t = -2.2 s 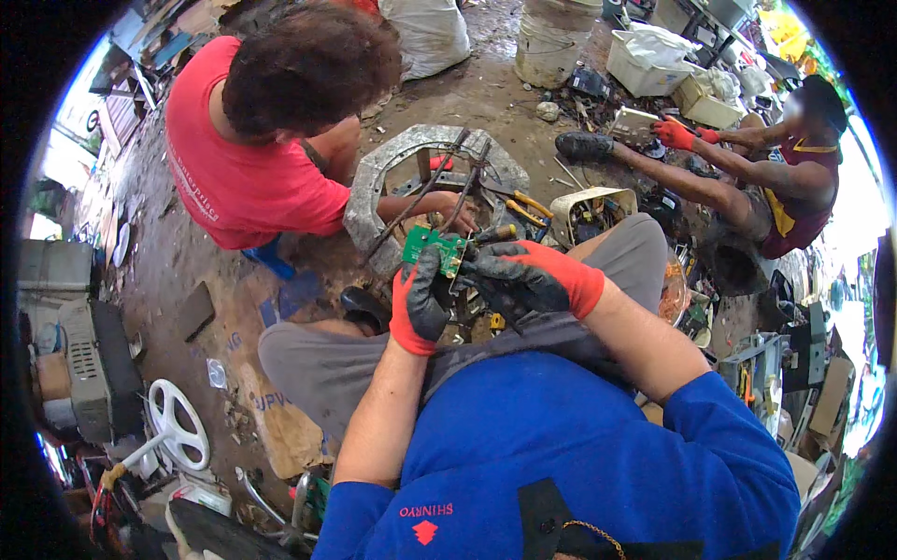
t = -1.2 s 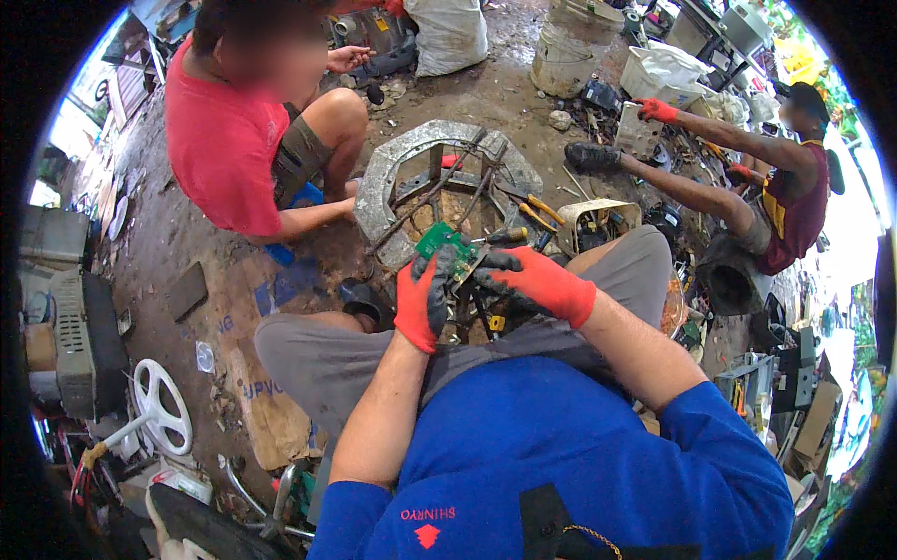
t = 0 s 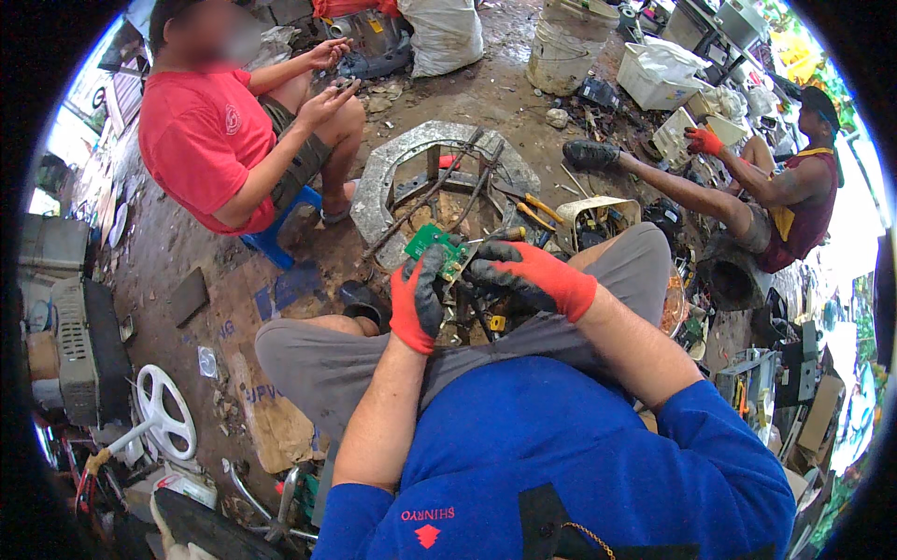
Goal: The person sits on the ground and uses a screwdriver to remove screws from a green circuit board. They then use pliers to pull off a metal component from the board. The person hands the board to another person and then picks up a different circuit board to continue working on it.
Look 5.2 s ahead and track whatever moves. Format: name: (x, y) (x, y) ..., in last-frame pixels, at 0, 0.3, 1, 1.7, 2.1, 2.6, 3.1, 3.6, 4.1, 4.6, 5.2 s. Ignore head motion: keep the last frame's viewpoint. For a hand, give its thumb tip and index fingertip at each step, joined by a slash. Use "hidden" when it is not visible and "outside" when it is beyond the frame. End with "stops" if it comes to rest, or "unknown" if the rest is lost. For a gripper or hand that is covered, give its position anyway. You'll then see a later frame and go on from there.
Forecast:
left hand: (435, 250)/(453, 243) (442, 253)/(457, 238) (422, 245)/(452, 233) (427, 246)/(457, 234) (424, 245)/(453, 232) (422, 245)/(445, 225) (419, 245)/(447, 232) (418, 245)/(446, 229) (421, 248)/(446, 232) (418, 246)/(439, 226) (409, 244)/(439, 224)
right hand: (482, 274)/(469, 267) (485, 288)/(470, 275) (473, 284)/(458, 280) (472, 287)/(456, 277) (472, 284)/(460, 276) (467, 280)/(453, 275) (466, 289)/(452, 282) (469, 282)/(456, 274) (466, 284)/(454, 278) stops

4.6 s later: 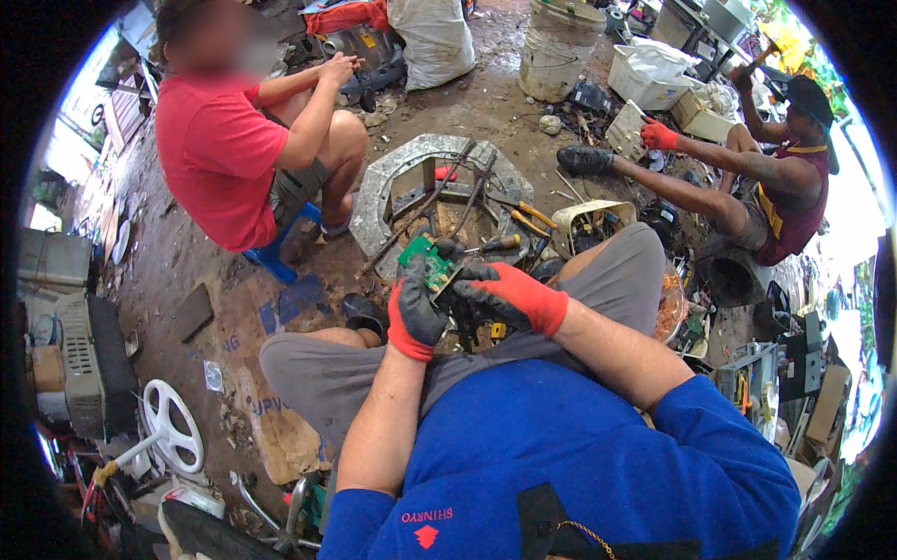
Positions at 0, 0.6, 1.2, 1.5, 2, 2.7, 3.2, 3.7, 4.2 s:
green circuit board with metal bracket: (428, 265) (424, 263) (424, 261) (434, 261) (439, 283) stops
slim black hand tool: (460, 322) (458, 320) (470, 314) (485, 319) (479, 325) (480, 323) (480, 328) (482, 326) (485, 334)
right hand: (460, 298)/(447, 287) (463, 294)/(451, 290) (460, 284)/(446, 284) (466, 292)/(454, 299) (459, 308)/(452, 295) (475, 321)/(457, 311) (474, 325)/(452, 315) (466, 316)/(456, 313) (469, 316)/(458, 315)

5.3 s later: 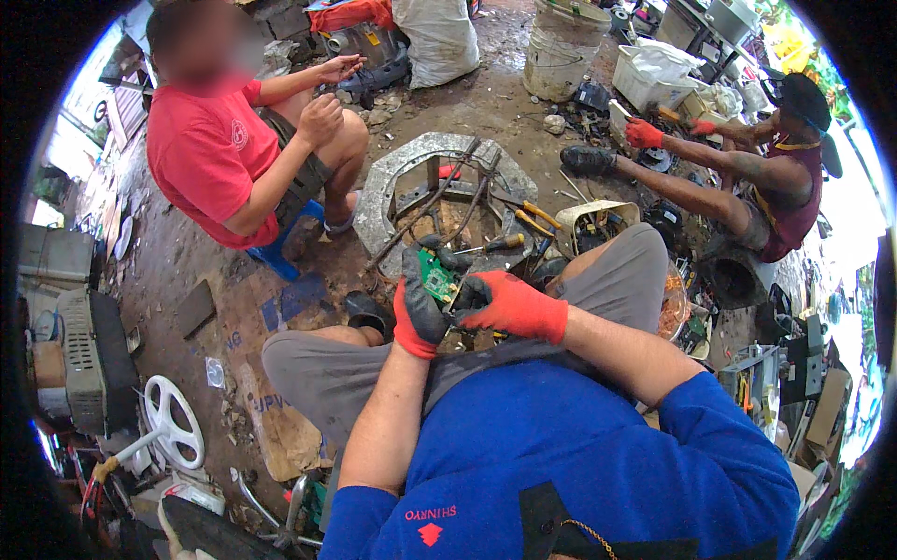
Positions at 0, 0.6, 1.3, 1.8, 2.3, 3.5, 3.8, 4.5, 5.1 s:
green circuit board with metal bracket: (439, 280) (441, 280) (438, 282) (428, 279) (423, 279) (412, 280) (421, 277) (435, 268) (447, 264)
left hand: (406, 256)/(439, 247) (405, 255)/(440, 245) (401, 254)/(437, 248) (391, 255)/(425, 248) (386, 258)/(417, 246) (388, 266)/(410, 247) (382, 259)/(417, 243) (406, 265)/(423, 239) (435, 267)/(443, 246)
right hand: (463, 320)/(456, 301) (466, 311)/(454, 304) (472, 317)/(457, 303) (461, 313)/(444, 296) (463, 317)/(461, 278) (468, 323)/(462, 307) (468, 324)/(457, 308) (459, 287)/(452, 269) (479, 275)/(469, 252)

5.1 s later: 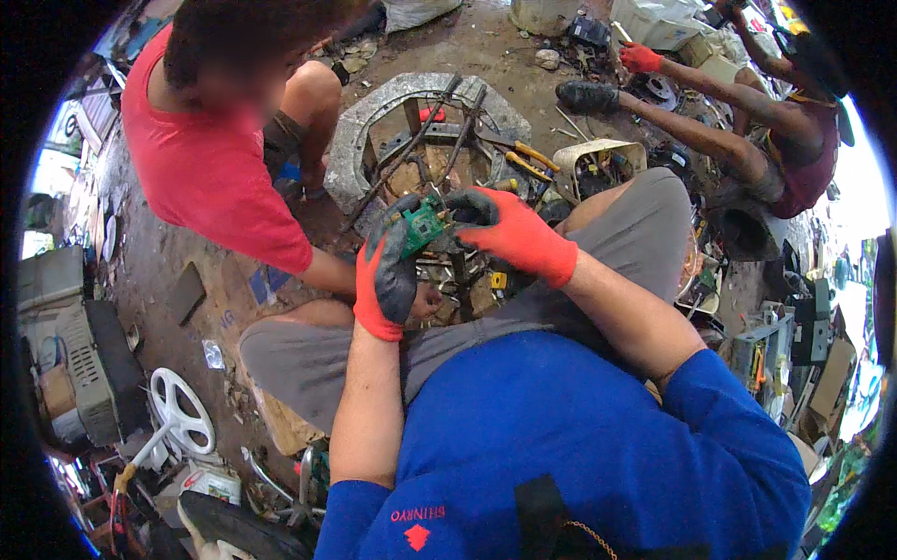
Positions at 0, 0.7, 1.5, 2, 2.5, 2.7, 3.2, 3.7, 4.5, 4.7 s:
green circuit board with metal bracket: (422, 227) (434, 240) (436, 264) (433, 264) (415, 265) (415, 264) (394, 279) (397, 282) stops
yellow-handled cutting pliers: (520, 153) (520, 153) (520, 153) (515, 155) (532, 140) (530, 148) (489, 201) (479, 226) (517, 160) (513, 165)
left hand: (406, 232)/(416, 205) (419, 234)/(427, 212) (435, 244)/(449, 237) (455, 279)/(448, 237) (438, 272)/(435, 240) (411, 279)/(392, 256) (392, 269)/(405, 254) (400, 277)/(407, 256) (398, 276)/(402, 259) (395, 276)/(395, 258)
right hand: (460, 236)/(447, 209) (469, 249)/(456, 205) (492, 216)/(486, 170) (530, 182)/(528, 141) (542, 142)/(520, 140) (545, 137)/(518, 138) (503, 225)/(493, 187) (497, 244)/(476, 208) (518, 180)/(521, 157) (517, 184)/(526, 160)

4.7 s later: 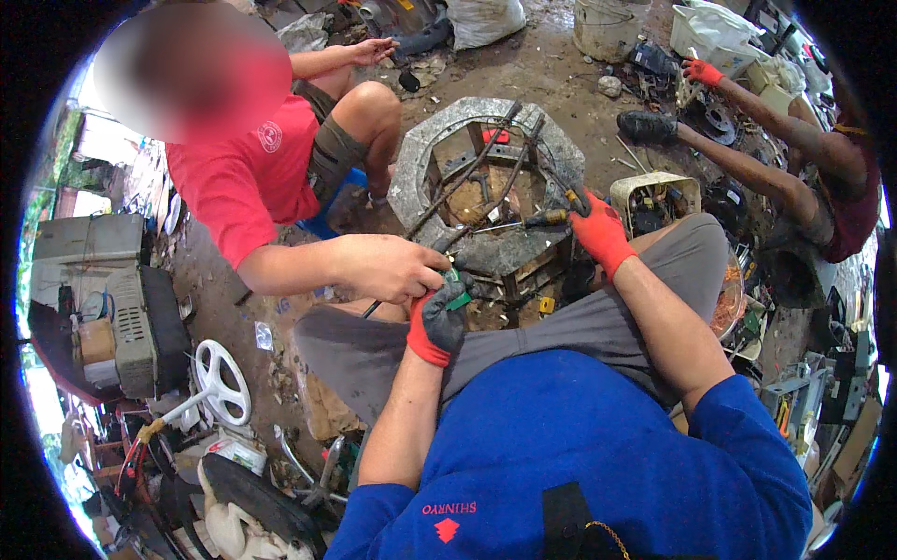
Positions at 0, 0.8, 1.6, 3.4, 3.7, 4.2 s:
green circuit board with metal bracket: (453, 290) (457, 278) (455, 290) (450, 287) (447, 270) (463, 298)
left hand: (447, 286)/(448, 270) (414, 292)/(426, 281) (438, 303)/(449, 275) (473, 307)/(464, 272) (459, 292)/(449, 247) (481, 314)/(489, 282)
right hand: (572, 212)/(583, 189) (567, 214)/(571, 182) (564, 209)/(571, 182) (511, 252)/(522, 228) (556, 236)/(575, 211) (723, 218)/(712, 182)

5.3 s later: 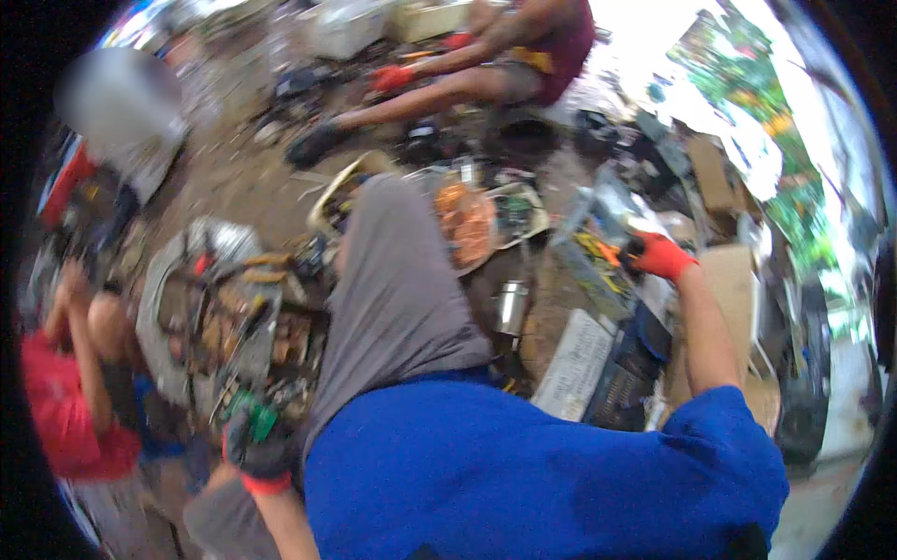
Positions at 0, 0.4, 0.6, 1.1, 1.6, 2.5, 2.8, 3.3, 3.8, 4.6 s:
green circuit board with metal bracket: (252, 416) (245, 406) (247, 405) (247, 402) (248, 413) (258, 400) (257, 401) (269, 396) (275, 391) (264, 402)
black and orange screwdriver: (622, 249) (629, 262) (637, 251) (349, 326) (265, 401) (256, 403) (256, 400) (259, 387) (241, 386) (208, 376)
left hand: (254, 416)/(257, 405) (242, 406)/(249, 389) (240, 402)/(251, 387) (250, 396)/(238, 373) (242, 403)/(233, 385) (253, 395)/(245, 377) (255, 395)/(248, 379) (267, 391)/(256, 377) (269, 385)/(266, 377) (225, 396)/(247, 365)
right hand: (634, 264)/(632, 240) (636, 275)/(635, 247) (646, 263)/(648, 234) (427, 318)/(397, 292) (319, 395)/(294, 365) (317, 390)/(288, 365) (313, 382)/(290, 362) (301, 375)/(290, 353) (306, 362)/(269, 357) (246, 360)/(198, 334)

